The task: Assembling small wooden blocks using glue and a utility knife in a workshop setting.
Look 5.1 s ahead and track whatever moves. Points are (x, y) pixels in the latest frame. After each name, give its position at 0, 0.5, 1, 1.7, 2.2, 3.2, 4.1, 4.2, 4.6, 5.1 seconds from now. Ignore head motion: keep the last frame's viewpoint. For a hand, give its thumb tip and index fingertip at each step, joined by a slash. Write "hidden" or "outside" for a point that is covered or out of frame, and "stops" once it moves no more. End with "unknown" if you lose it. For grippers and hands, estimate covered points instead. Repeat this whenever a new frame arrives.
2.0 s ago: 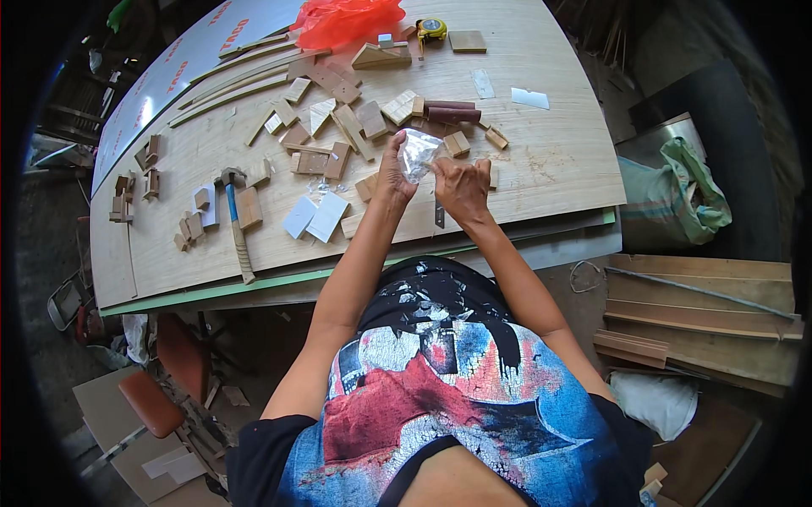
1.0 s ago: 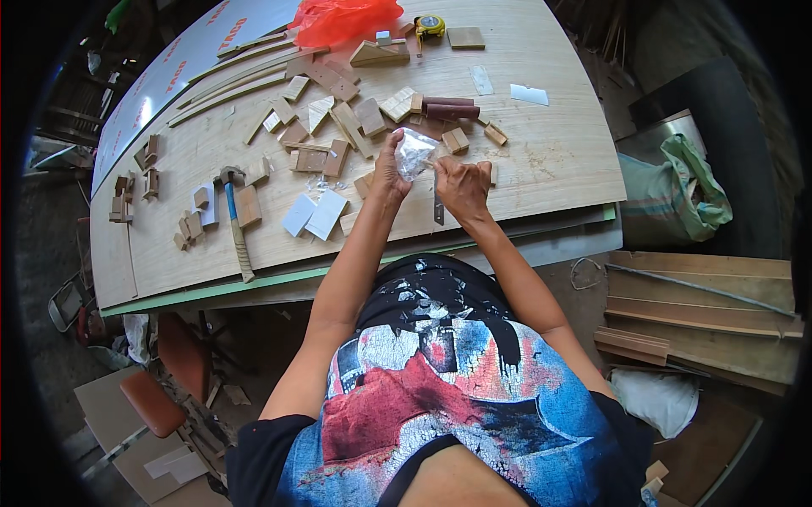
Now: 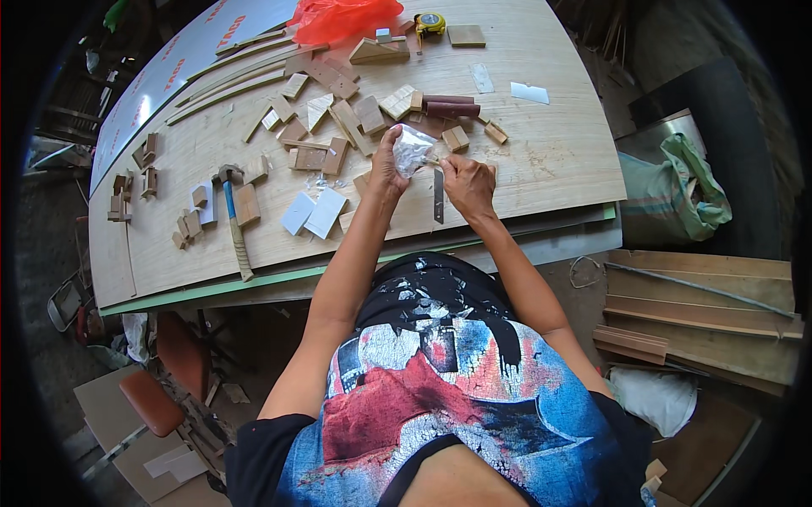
clear plastic glue container: (412, 150) (413, 151) (418, 153) (416, 151) (415, 124) (447, 80) (439, 73) stops
thin glue applicator stick: (434, 162) (432, 165) (426, 170) (425, 164) (443, 135) (452, 63) (443, 124) (440, 123) (448, 120) (432, 138)
small rectangular wooden block: (416, 101) (416, 101) (416, 101) (416, 101) (416, 101) (416, 101) (416, 101) (416, 101) (417, 105) (413, 152)
left hand: (396, 125)/(405, 129) (396, 127)/(404, 129) (401, 128)/(409, 131) (397, 128)/(407, 130) (389, 102)/(421, 106) (429, 66)/(425, 74) (409, 129)/(405, 119) (411, 128)/(407, 113) (414, 118)/(416, 89) (418, 170)/(405, 131)
right hand: (443, 160)/(447, 167) (441, 163)/(445, 168) (435, 166)/(438, 173) (433, 163)/(438, 168) (458, 131)/(449, 123) (464, 62)/(454, 69) (454, 126)/(446, 134) (452, 127)/(443, 134) (460, 125)/(450, 131) (444, 139)/(433, 150)

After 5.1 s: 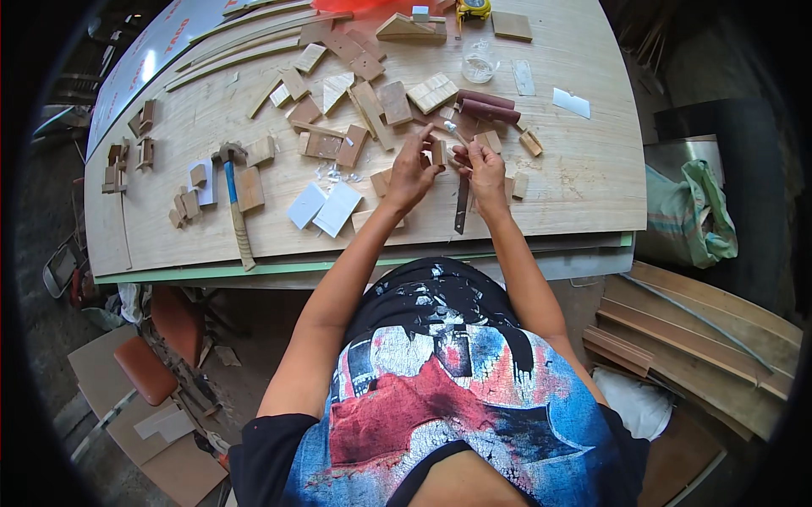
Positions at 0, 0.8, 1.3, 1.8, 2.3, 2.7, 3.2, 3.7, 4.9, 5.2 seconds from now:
thin glue applicator stick: (461, 137) (458, 148) (446, 151) (446, 151) (446, 149) (453, 146) (461, 143) (432, 147) (385, 174) (381, 179)
small rectangular wooden block: (439, 153) (442, 167) (438, 169) (438, 172) (438, 167) (438, 165) (442, 162) (404, 172) (353, 179) (354, 179)
left hand: (441, 169)/(432, 125) (443, 179)/(442, 146) (426, 180)/(415, 142) (438, 183)/(423, 141) (440, 178)/(424, 137) (442, 176)/(424, 132) (444, 170)/(420, 119) (420, 183)/(383, 122) (366, 193)/(349, 118) (367, 191)/(348, 116)
right hand: (474, 141)/(460, 150) (473, 152)/(458, 155) (459, 154)/(449, 163) (461, 154)/(447, 163) (461, 152)/(447, 160) (467, 149)/(452, 158) (477, 148)/(460, 159) (448, 160)/(440, 157) (399, 183)/(402, 177) (396, 186)/(396, 180)

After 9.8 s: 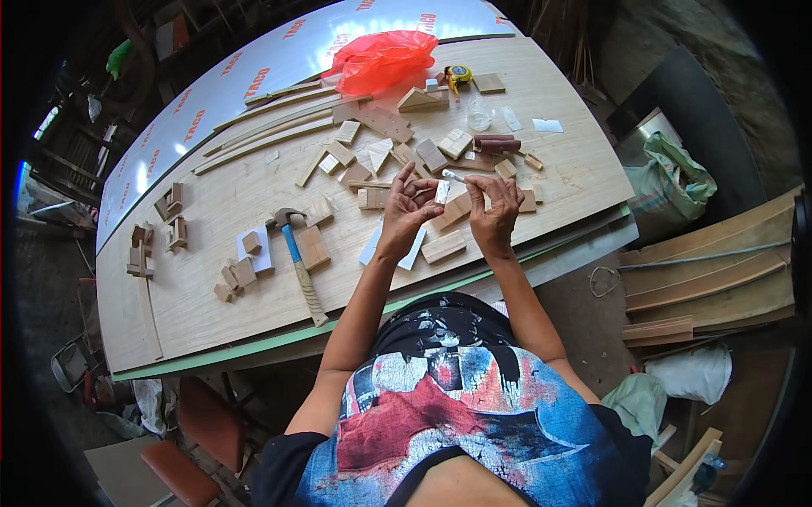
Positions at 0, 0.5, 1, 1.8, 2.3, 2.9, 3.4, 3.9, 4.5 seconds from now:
thin glue applicator stick: (458, 177) (446, 185) (456, 182) (457, 183) (452, 189) (444, 198) (454, 184) (447, 192) (446, 192)
right hand: (469, 185)/(468, 182) (459, 191)/(459, 186) (469, 186)/(470, 183) (466, 186)/(467, 186) (461, 191)/(463, 190) (457, 198)/(457, 196) (466, 187)/(467, 186) (460, 195)/(462, 195) (457, 194)/(459, 195)

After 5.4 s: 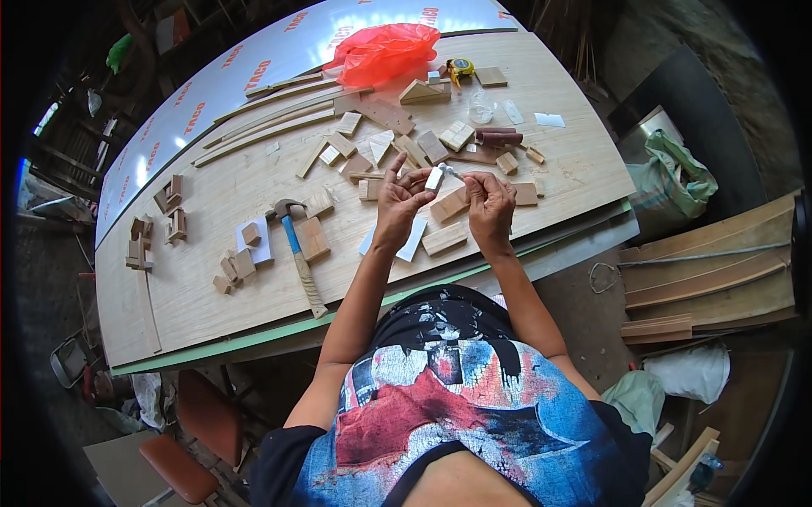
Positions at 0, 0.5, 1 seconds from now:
left hand: (432, 195)/(404, 154) (437, 195)/(421, 161) (440, 195)/(424, 163)

